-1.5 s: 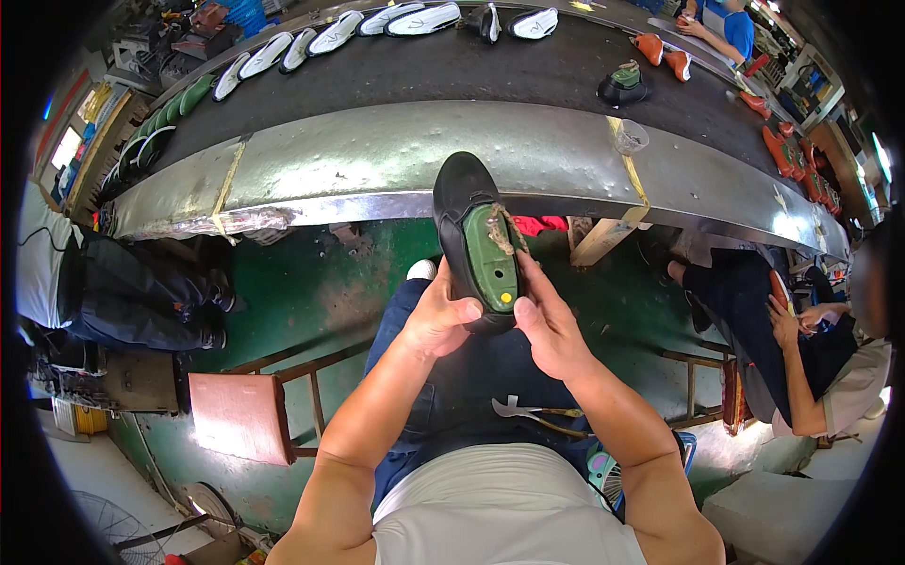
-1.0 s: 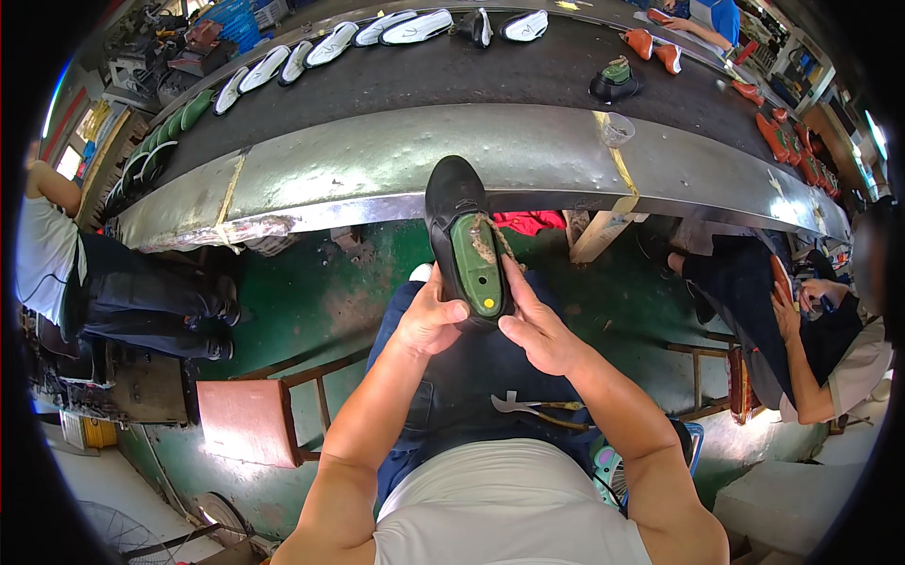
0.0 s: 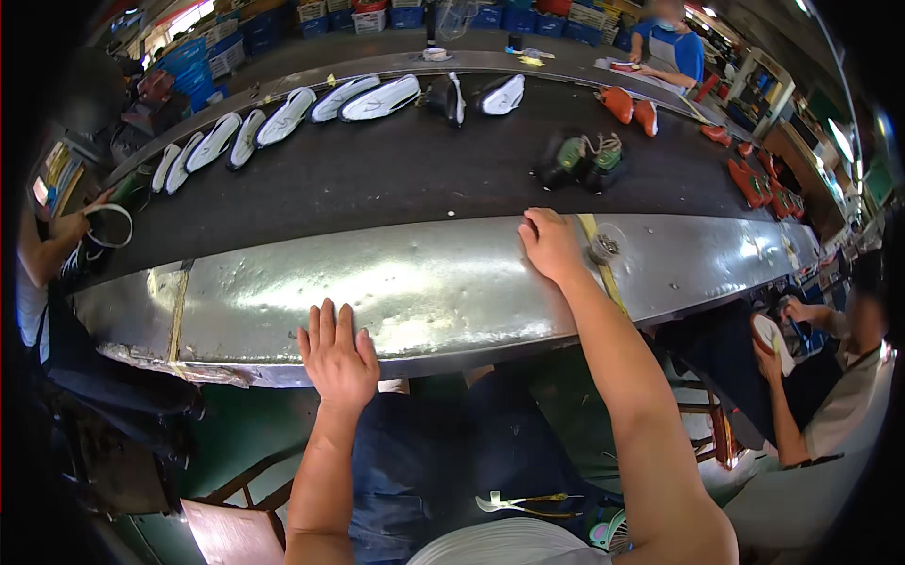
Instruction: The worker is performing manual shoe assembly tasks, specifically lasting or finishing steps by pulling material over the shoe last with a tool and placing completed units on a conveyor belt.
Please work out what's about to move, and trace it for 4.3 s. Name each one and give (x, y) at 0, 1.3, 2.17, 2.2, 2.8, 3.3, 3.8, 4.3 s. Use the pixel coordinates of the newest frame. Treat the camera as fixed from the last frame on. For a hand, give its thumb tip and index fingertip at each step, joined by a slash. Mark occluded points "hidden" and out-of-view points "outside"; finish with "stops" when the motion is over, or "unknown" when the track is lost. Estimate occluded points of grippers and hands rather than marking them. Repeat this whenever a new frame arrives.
black shoe with white insole: (287, 116) (303, 116) (278, 324) (277, 320) (358, 396) (464, 526) (467, 519) (466, 514)
black shoe with white insole: (246, 138) (270, 122) (230, 306) (228, 305) (236, 329) stops
metal lasting pliers: (523, 504) (523, 504) (523, 504) (523, 504) (531, 488) (508, 474) (502, 461) (495, 464)
left hand: (358, 331)/(344, 306) (290, 125)/(265, 142) (248, 374)/(220, 339) (257, 386)/(225, 337) (357, 344)/(348, 305) (460, 489)/(445, 446) (455, 474)/(451, 441) (455, 465)/(449, 437)
right hand: (521, 229)/(527, 212) (550, 251)/(550, 229) (503, 410)/(509, 395) (502, 448)/(510, 433) (554, 533)/(551, 506) (521, 536)/(501, 522) (514, 518)/(503, 517) (518, 517)/(516, 501)

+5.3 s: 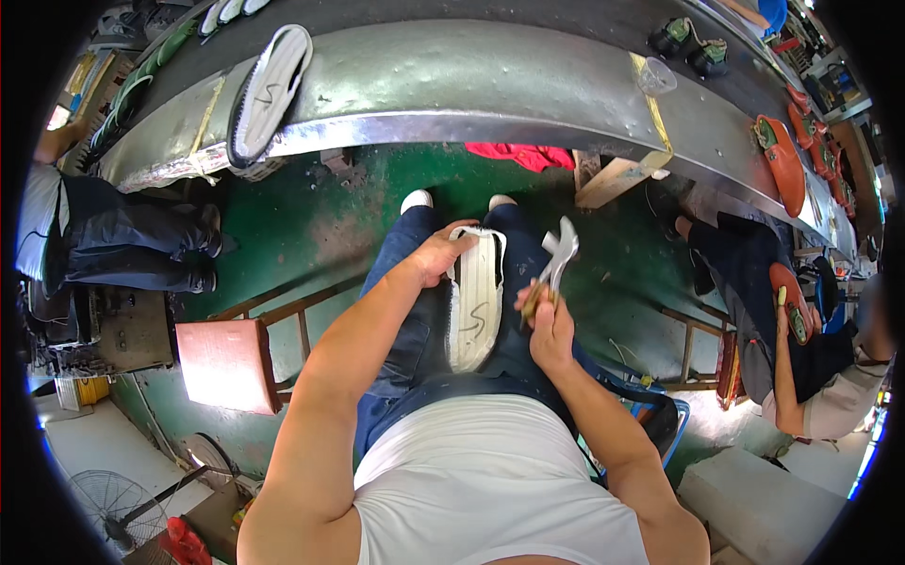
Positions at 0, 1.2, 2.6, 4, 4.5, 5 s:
black shoe with white insole: (475, 297) (505, 303) (506, 296) (513, 300) stops
metal lasting pliers: (553, 266) (537, 337) (519, 338) (560, 286) (546, 287) (533, 309)
left hand: (478, 239)/(480, 224) (490, 348)/(474, 286) (472, 286)/(477, 284) (504, 309)/(519, 275) (506, 322)/(525, 289) (492, 325)/(474, 290)
right hand: (544, 292)/(529, 278) (560, 361)/(554, 332) (538, 374)/(536, 340) (574, 326)/(573, 312) (558, 314)/(560, 306) (541, 341)/(548, 339)

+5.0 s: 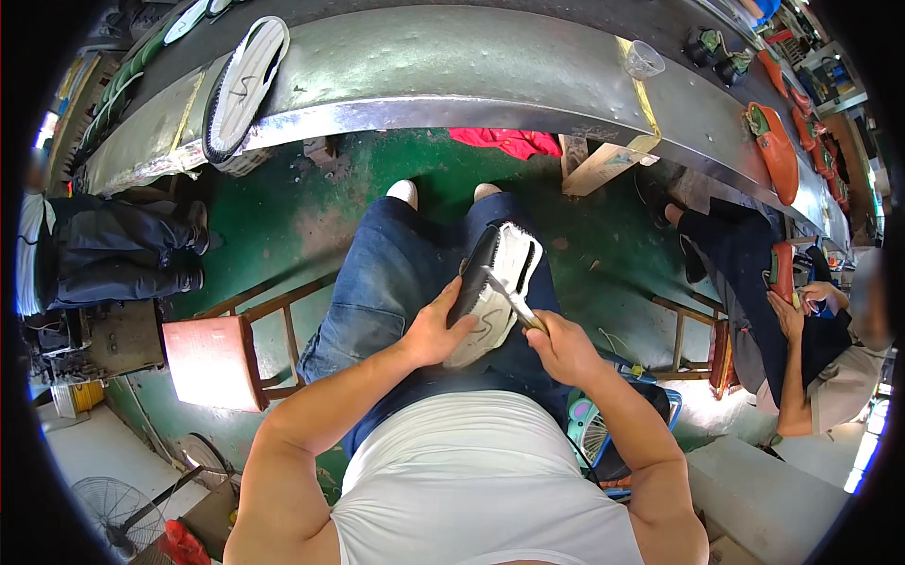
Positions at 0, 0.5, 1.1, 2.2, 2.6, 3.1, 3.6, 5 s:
metal lasting pliers: (513, 299) (549, 306) (532, 319) (508, 299) (510, 295) (533, 294) (508, 268) (508, 361)
left hand: (472, 316)/(453, 281) (452, 339)/(455, 262) (475, 284)/(465, 253) (461, 271)/(464, 256) (478, 278)/(467, 249) (482, 282)/(493, 255) (483, 284)/(458, 249) (481, 318)/(459, 274)
right hand: (524, 332)/(531, 329) (546, 338)/(541, 336) (545, 355)/(544, 335) (523, 329)/(529, 320) (522, 320)/(524, 307) (539, 317)/(528, 326) (521, 297)/(525, 305) (543, 382)/(536, 363)

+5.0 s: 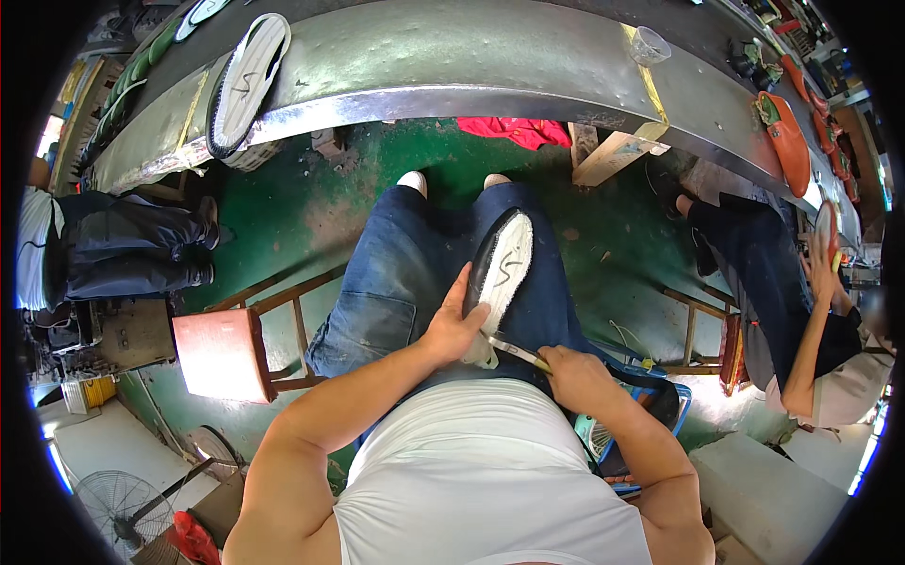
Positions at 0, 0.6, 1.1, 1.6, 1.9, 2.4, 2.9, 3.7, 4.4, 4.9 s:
black shoe with white insole: (496, 282) (470, 278) outside outside stops
black shoe with white insole: (247, 85) (247, 85) (245, 85) (243, 85) (272, 140) (431, 300) (429, 301) (417, 290) (468, 282) (487, 286)
metal lasting pliers: (516, 352) (543, 297) (528, 289) (531, 284) (532, 289) (492, 308) (480, 283) (418, 233) (554, 291) (513, 318)
left hand: (489, 308)/(467, 263) (439, 308)/(441, 269) outside (257, 48)/(246, 41) (269, 77)/(287, 63) (430, 258)/(428, 214) (426, 253)/(429, 216) (402, 243)/(399, 211) (473, 225)/(475, 210) (457, 304)/(480, 266)
right hand: (551, 373)/(545, 354) (546, 329)/(544, 331) (540, 309)/(530, 323) (544, 306)/(529, 318) (541, 310)/(529, 318) (496, 355)/(491, 337) (484, 312)/(483, 297) (435, 255)/(448, 257) (561, 310)/(532, 314) (532, 347)/(537, 330)

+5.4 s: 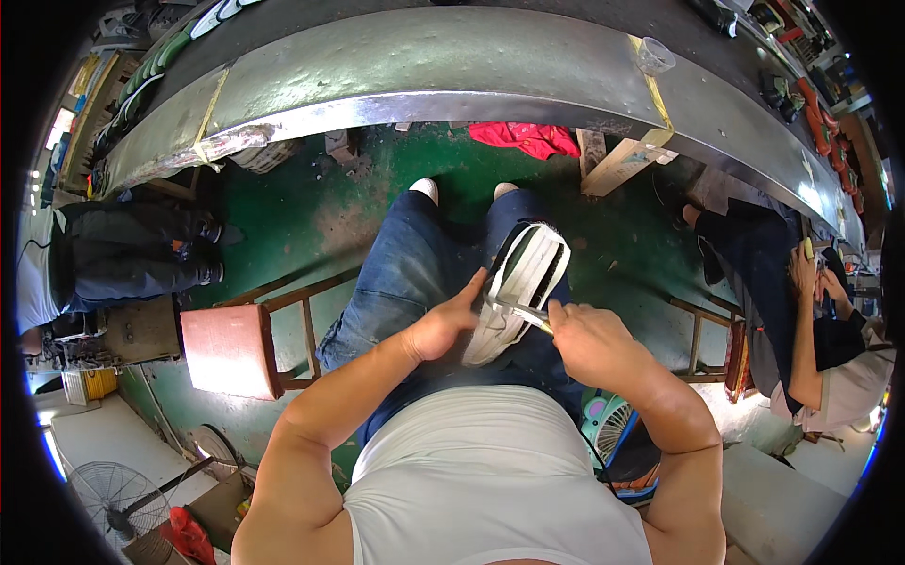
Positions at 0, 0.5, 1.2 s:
metal lasting pliers: (526, 312) (534, 280) (543, 265)
left hand: (484, 314)/(486, 272) (481, 272)/(484, 263) (497, 309)/(511, 274)
right hand: (563, 343)/(560, 313) (553, 311)/(560, 276) (550, 288)/(559, 287)

